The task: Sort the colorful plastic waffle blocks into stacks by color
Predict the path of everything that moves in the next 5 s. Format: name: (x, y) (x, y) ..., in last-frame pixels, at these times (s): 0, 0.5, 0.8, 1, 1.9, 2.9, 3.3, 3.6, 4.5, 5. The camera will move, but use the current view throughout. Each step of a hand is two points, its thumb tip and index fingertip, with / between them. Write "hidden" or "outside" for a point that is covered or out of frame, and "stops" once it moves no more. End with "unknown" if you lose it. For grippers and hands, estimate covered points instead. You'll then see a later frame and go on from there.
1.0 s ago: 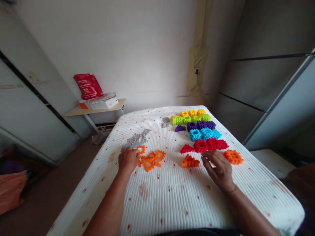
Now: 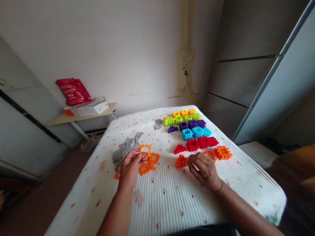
orange square waffle frame: (145, 150) (172, 165) (182, 171) (192, 170) (210, 155) stops
orange square waffle block with small hole: (154, 158) (154, 158) (154, 158) (154, 158) (154, 158) (154, 158) (154, 158) (154, 157) (168, 159) (179, 172)
left hand: (143, 153)/(139, 149) (170, 164)/(167, 166) (181, 171)/(178, 176) (178, 171)/(176, 171) (145, 162)/(144, 162) (145, 167)/(146, 164) (144, 164)/(146, 161) (154, 163)/(154, 162) (162, 159)/(159, 149) (174, 167)/(167, 150)
right hand: (190, 164)/(187, 163) (176, 174)/(173, 159) (183, 179)/(178, 166) (195, 174)/(188, 160) (214, 162)/(205, 153) (200, 171)/(197, 171) (200, 169)/(198, 170) (201, 169)/(198, 170) (188, 165)/(183, 160) (183, 181)/(174, 165)

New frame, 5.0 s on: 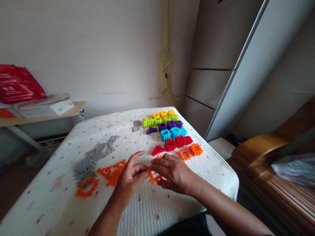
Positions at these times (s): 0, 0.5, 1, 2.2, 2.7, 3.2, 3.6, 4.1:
orange square waffle block with small hole: (155, 175) (197, 147) (196, 148) stops
orange triangular waffle block: (114, 179) (114, 179) (114, 179) (114, 179) (110, 182) (148, 178) (160, 160) (160, 161)
left hand: (149, 170)/(143, 153) (131, 163)/(126, 155) (131, 164)/(126, 156) (108, 187)/(112, 180) (110, 187)/(114, 183) (140, 186)/(143, 183) (149, 169)/(153, 167) (149, 169)/(154, 167)
right hand: (158, 184)/(149, 169) (201, 150)/(194, 142) (201, 152)/(193, 146) (152, 200)/(147, 203) (150, 193)/(145, 195) (155, 182)/(150, 179) (166, 162)/(164, 161) (166, 163)/(165, 162)

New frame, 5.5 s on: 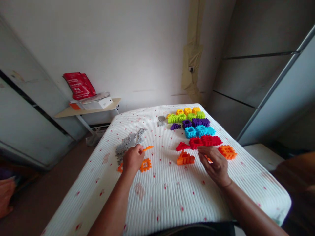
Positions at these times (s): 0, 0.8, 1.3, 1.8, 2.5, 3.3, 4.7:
orange triangular waffle block: (146, 149) (178, 153) (184, 158) (188, 166) (185, 154) stops
left hand: (142, 153)/(144, 152) (166, 158)/(171, 157) (176, 169)/(184, 164) (177, 166)/(181, 167) (176, 158)/(179, 159) (177, 160)/(179, 160) (135, 160)/(142, 156)
right hand: (201, 156)/(198, 153) (189, 165)/(187, 161) (192, 155)/(191, 154) (189, 159)/(188, 160) (192, 156)/(192, 156) (193, 158)/(192, 158) (198, 158)/(197, 154)

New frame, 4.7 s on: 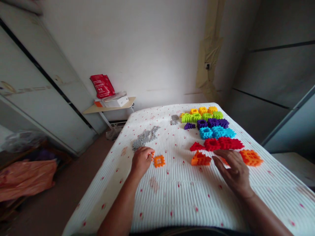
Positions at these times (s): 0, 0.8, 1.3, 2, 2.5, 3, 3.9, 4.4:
orange triangular waffle block: (151, 155) (145, 147) (184, 165) (200, 155) stops
left hand: (150, 155)/(156, 152) (148, 150)/(146, 144) (176, 163)/(176, 159) (191, 160)/(195, 158) (191, 159)/(196, 159) (181, 160)/(184, 157) (161, 167)/(157, 158) (162, 161)/(159, 161)
right hand: (215, 159)/(215, 155) (216, 160)/(214, 158) (199, 178)/(195, 171) (208, 160)/(205, 156) (207, 159)/(205, 158) (213, 159)/(210, 155) (199, 184)/(194, 180) (197, 180)/(193, 172)

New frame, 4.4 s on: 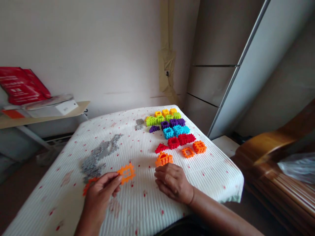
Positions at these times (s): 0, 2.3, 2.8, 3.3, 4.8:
orange square waffle block with small hole: (126, 174) (199, 145) stops
orange waffle frame with round hole: (90, 186) hidden (93, 187) hidden (189, 152)
right hand: (159, 184)/(154, 177) (202, 148)/(197, 143) (192, 159)/(187, 155) (158, 189)/(154, 183) (192, 156)/(183, 151)

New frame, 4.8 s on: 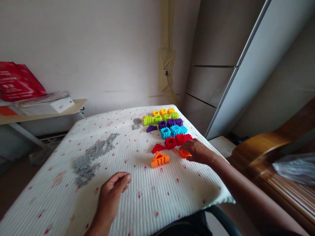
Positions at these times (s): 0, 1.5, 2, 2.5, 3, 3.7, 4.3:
small gray waffle block: hidden hidden hidden (90, 157) (101, 148) (95, 150) (102, 147)
left hand: (130, 175)/(129, 177) (88, 175)/(91, 170) (84, 163)/(80, 159) (90, 160)/(90, 156) (103, 149)/(102, 145) (95, 151)/(93, 147) (102, 146)/(101, 146)

